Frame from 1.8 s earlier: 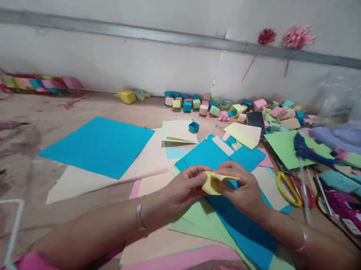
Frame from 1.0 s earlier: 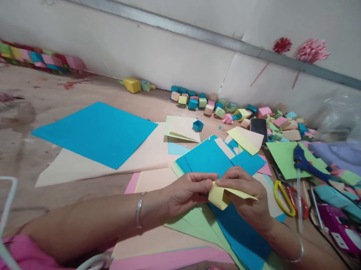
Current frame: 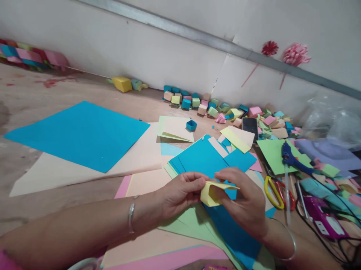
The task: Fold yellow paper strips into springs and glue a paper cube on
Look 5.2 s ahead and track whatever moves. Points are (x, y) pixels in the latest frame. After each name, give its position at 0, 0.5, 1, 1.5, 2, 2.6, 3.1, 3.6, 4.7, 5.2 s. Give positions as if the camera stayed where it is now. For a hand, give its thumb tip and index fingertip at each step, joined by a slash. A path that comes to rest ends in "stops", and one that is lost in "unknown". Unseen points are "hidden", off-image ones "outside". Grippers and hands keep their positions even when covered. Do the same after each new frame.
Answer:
small folded yellow paper box: (213, 194) (211, 195) (202, 181) (203, 188) (204, 192) (204, 192) (205, 194) hidden hidden (205, 190)
left hand: (209, 182)/(206, 183) (198, 190)/(210, 192) (196, 175)/(203, 174) (202, 186)/(200, 186) (193, 186)/(201, 189) (196, 187)/(203, 190) (202, 187)/(207, 186) (207, 191)/(216, 188) (207, 191)/(214, 187) (206, 174)/(209, 165)
right hand: (218, 187)/(216, 180) (218, 189)/(208, 175) (218, 177)/(213, 176) (213, 191)/(215, 184) (217, 190)/(209, 190) (205, 193)/(204, 182) (208, 191)/(207, 189) (210, 190)/(205, 188) (213, 191)/(212, 200) (211, 186)/(217, 200)

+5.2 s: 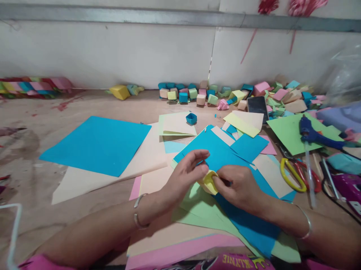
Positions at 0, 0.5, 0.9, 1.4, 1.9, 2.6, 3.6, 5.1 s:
small folded yellow paper box: (209, 182) (213, 190) (213, 191) (210, 188) (212, 188) (216, 184) (206, 117) (203, 117)
left hand: (207, 166)/(210, 156) (208, 166)/(229, 192) (208, 168)/(226, 203) (207, 166)/(222, 191) (208, 166)/(221, 192) (213, 171)/(222, 191) (220, 215)/(227, 212) (218, 245)/(230, 239)
right hand: (216, 176)/(225, 190) (215, 186)/(220, 191) (216, 185)/(216, 188) (218, 186)/(219, 186) (218, 180)/(223, 189) (219, 176)/(224, 182) (210, 117)/(210, 115) (236, 185)/(228, 173)

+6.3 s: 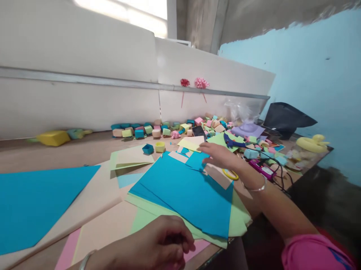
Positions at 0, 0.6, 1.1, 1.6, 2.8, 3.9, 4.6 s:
small blue paper rectangle: (197, 160) (201, 150) (202, 139) (195, 145) stops
small pink paper rectangle: (208, 157) (208, 157) (208, 157) hidden (178, 192) hidden hidden
yellow paper strip: (188, 144) (188, 144) (188, 144) (188, 144) (188, 144) (188, 144) (193, 155)
left hand: (177, 264)/(196, 257) (184, 255)/(196, 253) (180, 258)/(198, 255) (183, 256)/(198, 255) (175, 195)/(172, 195) (176, 200)/(174, 201) (177, 201)/(174, 201)
right hand: (204, 163)/(197, 153) (210, 144)/(212, 146) (207, 143)/(210, 147) (203, 159)/(205, 161) (181, 182)/(185, 183) (194, 160)/(190, 156) (198, 154)/(194, 153)

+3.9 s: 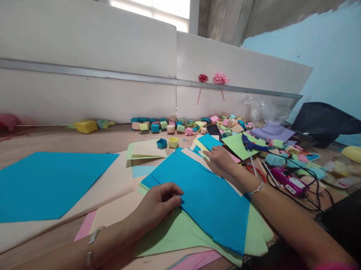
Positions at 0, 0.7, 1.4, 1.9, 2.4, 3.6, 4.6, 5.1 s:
yellow paper strip: (200, 146) (205, 153) (184, 177) (185, 177) (185, 178) (183, 178) (180, 192) (178, 199)
slim metal craft knife: (271, 174) (271, 174) (271, 174) (271, 174) (271, 174) (271, 174) (271, 174) (280, 176)
left hand: (185, 198)/(183, 198) (186, 199)/(184, 199) (176, 183)/(172, 189) (174, 183)/(171, 187) (173, 177)/(169, 182) (170, 175)/(165, 184) unknown
right hand: (207, 158)/(202, 154) (212, 152)/(207, 151) (208, 160)/(205, 156) (206, 164)/(202, 163) (202, 170)/(204, 171) unknown

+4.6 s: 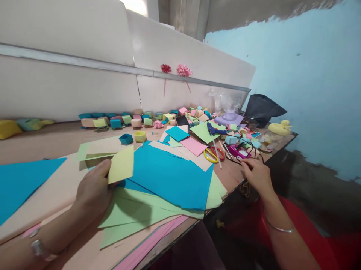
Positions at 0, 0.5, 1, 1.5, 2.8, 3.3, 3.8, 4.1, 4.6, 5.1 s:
yellow paper strip: (147, 182) (146, 189) (147, 181) (151, 179) (147, 181) (147, 181) (142, 177) (138, 176) (134, 175) (133, 176)
slim metal craft knife: (227, 150) (232, 151) (237, 151) (230, 139) (166, 156) (166, 158) (168, 165) (172, 169) (170, 172) (169, 171)
right hand: (243, 162)/(240, 161) (233, 154)/(231, 155) (239, 148)/(235, 147) (238, 151)/(234, 149) (173, 152)/(175, 157) (173, 154)/(173, 157) (172, 159)/(171, 161) (178, 165)/(175, 167) (175, 169)/(171, 171) (174, 168)/(171, 171)

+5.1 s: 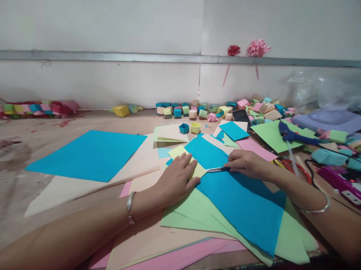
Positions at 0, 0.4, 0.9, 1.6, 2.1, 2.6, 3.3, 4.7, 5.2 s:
yellow paper strip: (188, 163) (188, 163) (188, 163) (190, 163) (190, 163) (190, 163) (191, 162) (209, 174) (212, 188)
slim metal craft knife: (221, 169) (223, 169) (218, 175) (218, 174) (213, 181) (213, 196) hidden (262, 152) (262, 152)
left hand: (200, 179)/(198, 163) (200, 179)/(198, 163) (200, 179)/(198, 163) (198, 177)/(198, 165) (198, 176)/(197, 168) (198, 177)/(198, 166) (197, 177)/(199, 164) (197, 168)/(196, 173) (196, 181)/(197, 184)
right hand: (230, 169)/(224, 170) (232, 168)/(227, 170) (225, 175)/(222, 177) (227, 173)/(222, 175) (220, 180)/(217, 181) (224, 181)/(219, 185) (259, 147)/(260, 149) (226, 164)/(218, 158) (227, 180)/(229, 183)

